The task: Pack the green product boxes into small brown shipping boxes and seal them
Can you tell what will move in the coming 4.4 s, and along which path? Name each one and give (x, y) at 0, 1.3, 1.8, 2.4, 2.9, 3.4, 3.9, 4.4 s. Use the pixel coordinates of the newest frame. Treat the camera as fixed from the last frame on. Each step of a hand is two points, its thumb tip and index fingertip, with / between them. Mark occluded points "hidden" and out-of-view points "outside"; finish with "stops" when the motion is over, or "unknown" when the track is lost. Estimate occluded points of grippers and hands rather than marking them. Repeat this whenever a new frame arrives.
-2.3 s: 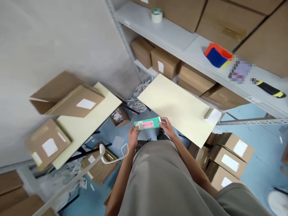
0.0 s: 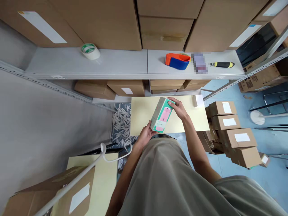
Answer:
green product box: (162, 115) (165, 115) (165, 116) (166, 115) (168, 115) (167, 116) (168, 117) (173, 116)
left hand: (151, 120)/(156, 123) (162, 125)/(161, 125) (158, 123)/(161, 124) (163, 125)/(161, 123) (162, 125)/(161, 124) (158, 124)/(160, 125) (166, 125)/(162, 122) unknown
right hand: (168, 101)/(165, 100) (169, 104)/(168, 103) (168, 104)/(167, 103) (170, 102)/(168, 102) (171, 103)/(169, 102) (173, 104)/(170, 104) (172, 105)/(170, 106) (177, 105)/(174, 104)

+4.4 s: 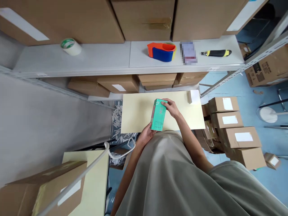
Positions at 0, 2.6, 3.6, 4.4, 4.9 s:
green product box: (158, 115) (156, 106) (156, 112) (160, 106) (156, 103)
right hand: (162, 102)/(161, 101) (159, 103)/(157, 98) (161, 111)/(159, 120) (163, 92)/(161, 95) (165, 93)/(162, 93)

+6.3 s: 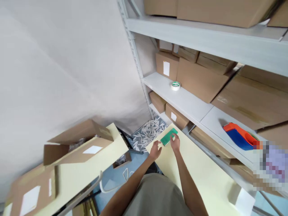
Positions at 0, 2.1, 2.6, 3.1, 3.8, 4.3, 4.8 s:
small brown shipping box: (32, 193) hidden hidden outside outside (139, 188) (206, 189)
right hand: (171, 136)/(170, 134) (56, 193)/(70, 187) (47, 200)/(61, 193) (28, 204)/(47, 195) (94, 172)/(111, 158) (175, 209)/(180, 203) (214, 209)/(217, 208)

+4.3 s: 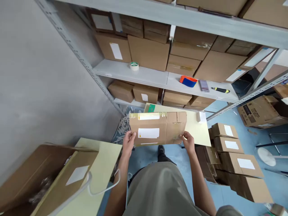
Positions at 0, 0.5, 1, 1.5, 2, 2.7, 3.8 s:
small brown shipping box: (158, 128) (185, 112) (185, 111) (189, 109) (187, 112) (186, 111) (183, 115)
left hand: (136, 131)/(134, 131) (166, 112)/(164, 109) (168, 112)/(168, 113) (173, 105)/(172, 104) (175, 121)/(171, 112) (173, 117)/(169, 109) (169, 117)/(166, 114)
right hand: (180, 134)/(180, 133) (194, 124)/(195, 124) (191, 119)/(188, 117) (197, 119)/(192, 119) (193, 117)/(190, 116) (191, 117)/(188, 118) (191, 116)/(191, 118)

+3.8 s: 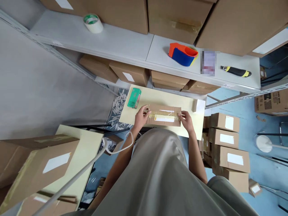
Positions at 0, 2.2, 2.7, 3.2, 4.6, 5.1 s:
orange and blue tape dispenser: (183, 55) (183, 55) (180, 53) (171, 89) (165, 112) (169, 103)
left hand: (150, 111)/(148, 106) (150, 105)/(148, 100) (173, 70)/(175, 62) (159, 105)/(159, 102) (156, 106)/(155, 108) (143, 100)/(143, 103)
right hand: (179, 114)/(180, 113) (173, 106)/(177, 107) (181, 62)/(181, 54) (167, 96)/(169, 93) (165, 114)/(171, 116) (167, 106)/(175, 106)

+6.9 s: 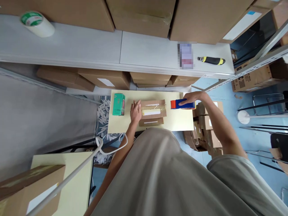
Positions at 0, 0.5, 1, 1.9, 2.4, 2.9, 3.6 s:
small brown shipping box: (152, 112) (152, 112) (152, 112) (151, 119) (149, 116) stops
orange and blue tape dispenser: (182, 104) (177, 107) (170, 92) (153, 55) (156, 54) stops
left hand: (140, 104)/(141, 100) (140, 105)/(140, 101) (139, 106)/(139, 101) (154, 84)/(156, 66) (141, 109)/(137, 110) (138, 110)/(139, 114) (134, 120)/(135, 115)
right hand: (176, 106)/(186, 106) (171, 111)/(179, 109) unknown

